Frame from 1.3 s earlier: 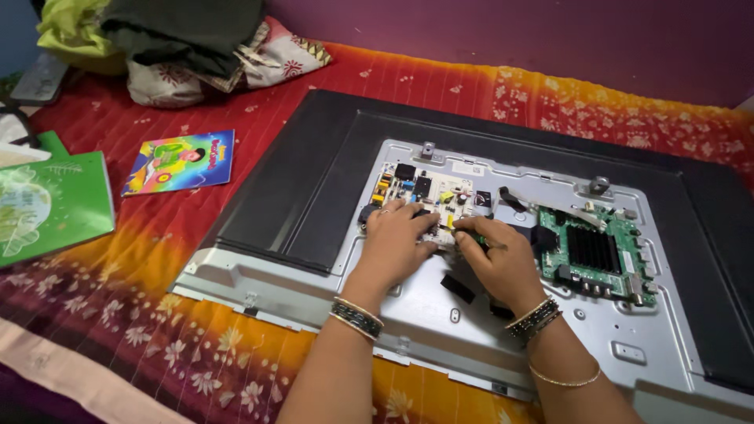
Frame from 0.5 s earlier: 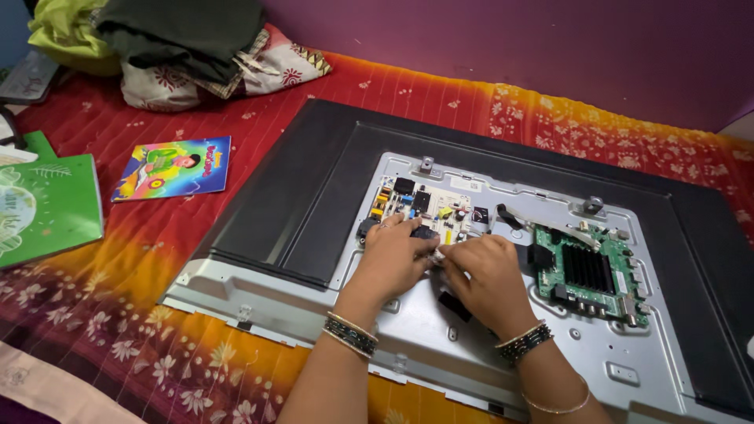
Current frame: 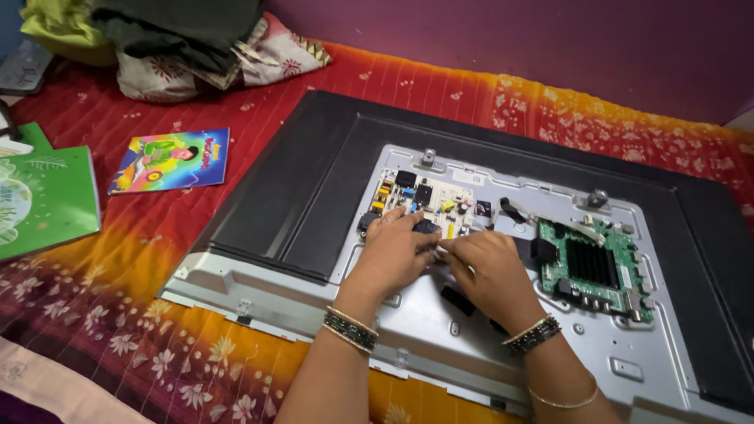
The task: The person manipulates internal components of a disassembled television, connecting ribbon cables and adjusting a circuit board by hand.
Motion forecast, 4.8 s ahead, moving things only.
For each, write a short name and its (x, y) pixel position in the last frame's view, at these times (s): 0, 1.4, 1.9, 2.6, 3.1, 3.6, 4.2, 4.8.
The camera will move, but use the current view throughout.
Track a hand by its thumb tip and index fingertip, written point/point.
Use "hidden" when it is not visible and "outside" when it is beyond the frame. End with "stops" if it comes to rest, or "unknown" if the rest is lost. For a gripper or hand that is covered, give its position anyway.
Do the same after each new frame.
right hand: (448, 260)/(444, 248) (450, 259)/(449, 246) (464, 244)/(462, 233) (465, 246)/(459, 231) (471, 245)/(465, 231) (465, 246)/(461, 232) (455, 252)/(451, 238) (464, 244)/(460, 231)

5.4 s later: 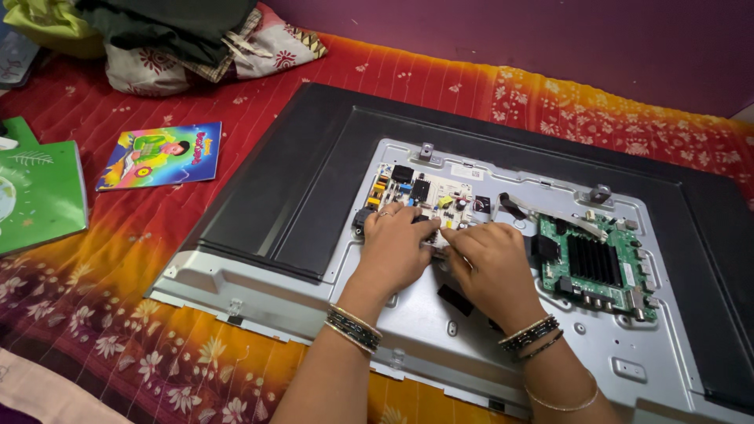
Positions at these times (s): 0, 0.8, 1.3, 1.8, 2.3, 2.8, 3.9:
left hand: (430, 251)/(437, 224) (430, 248)/(440, 223) (437, 250)/(437, 217) (438, 248)/(437, 219) (428, 247)/(438, 225) (495, 339)/(526, 291) (419, 233)/(413, 219)
right hand: (450, 252)/(444, 233) (452, 255)/(442, 235) (466, 240)/(462, 223) (461, 240)/(456, 225) (450, 249)/(442, 234) (467, 237)/(466, 217) (469, 235)/(463, 221)

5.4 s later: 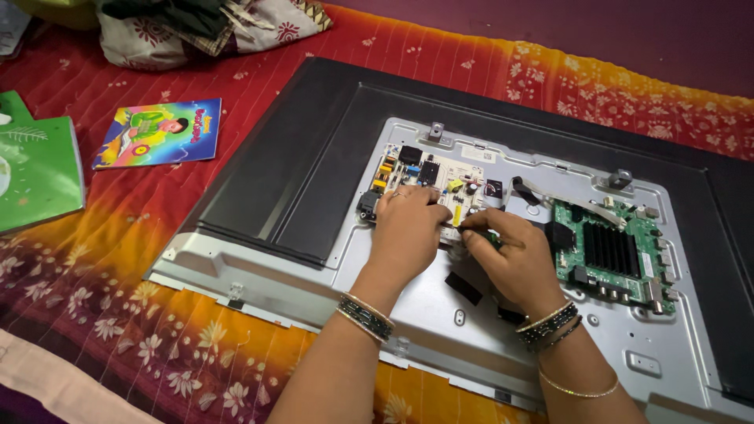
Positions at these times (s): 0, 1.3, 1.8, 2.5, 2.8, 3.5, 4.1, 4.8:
small green-handled screwdriver: (489, 237) (485, 239) (487, 238) (469, 246) (471, 247) (486, 237) (473, 244) (490, 234)
right hand: (468, 235)/(469, 224) (466, 238)/(468, 227) (467, 236)/(468, 225) (457, 245)/(456, 235) (457, 246)/(459, 236) (466, 236)/(469, 226) (457, 243)/(459, 232) (469, 232)/(473, 222)

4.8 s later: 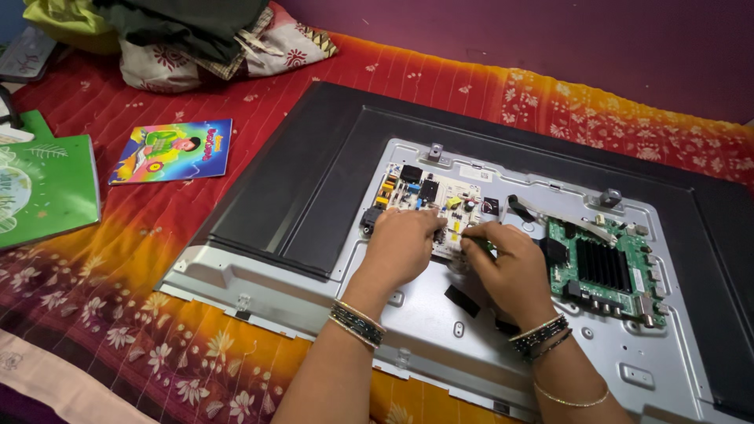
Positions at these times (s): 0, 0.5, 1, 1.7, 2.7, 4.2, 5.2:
right hand: (466, 244)/(470, 233) (459, 246)/(464, 238) (460, 245)/(466, 237) (455, 259)/(450, 250) (467, 241)/(466, 229) stops

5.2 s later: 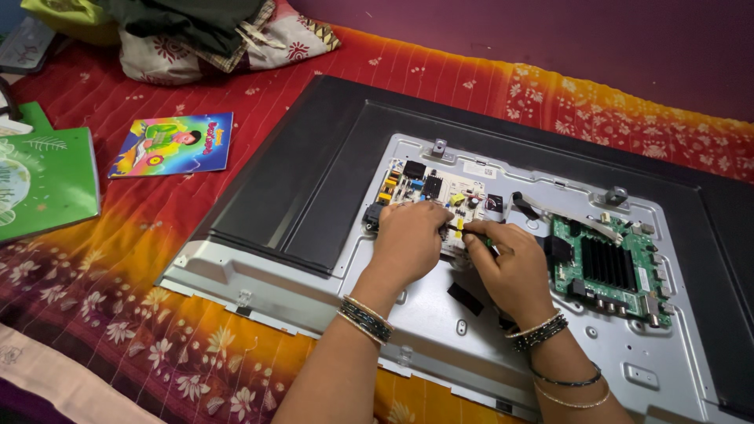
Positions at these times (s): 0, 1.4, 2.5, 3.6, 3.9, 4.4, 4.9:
right hand: (469, 238)/(468, 229) (480, 234)/(478, 222) (460, 251)/(455, 236) (466, 241)/(462, 227) (460, 249)/(455, 229) (467, 242)/(464, 225) (476, 241)/(472, 230)

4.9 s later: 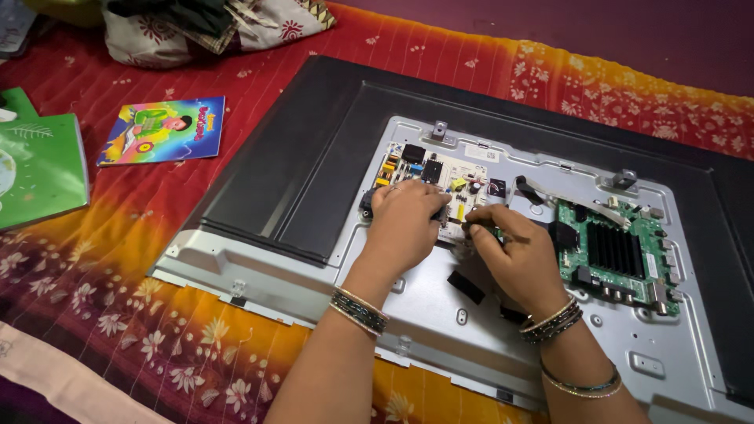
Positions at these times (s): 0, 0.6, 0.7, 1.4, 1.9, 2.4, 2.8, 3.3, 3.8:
small green-handled screwdriver: (494, 231) (486, 234) (485, 234) (483, 237) (484, 237) (486, 237) (469, 245) (501, 234) (486, 245)
right hand: (476, 230)/(471, 218) (468, 234)/(467, 222) (467, 234)/(466, 221) (465, 236)/(462, 225) (467, 235)/(463, 224) (468, 236)/(465, 230) (456, 247)/(455, 236) (476, 237)/(472, 223) (468, 242)/(460, 230)

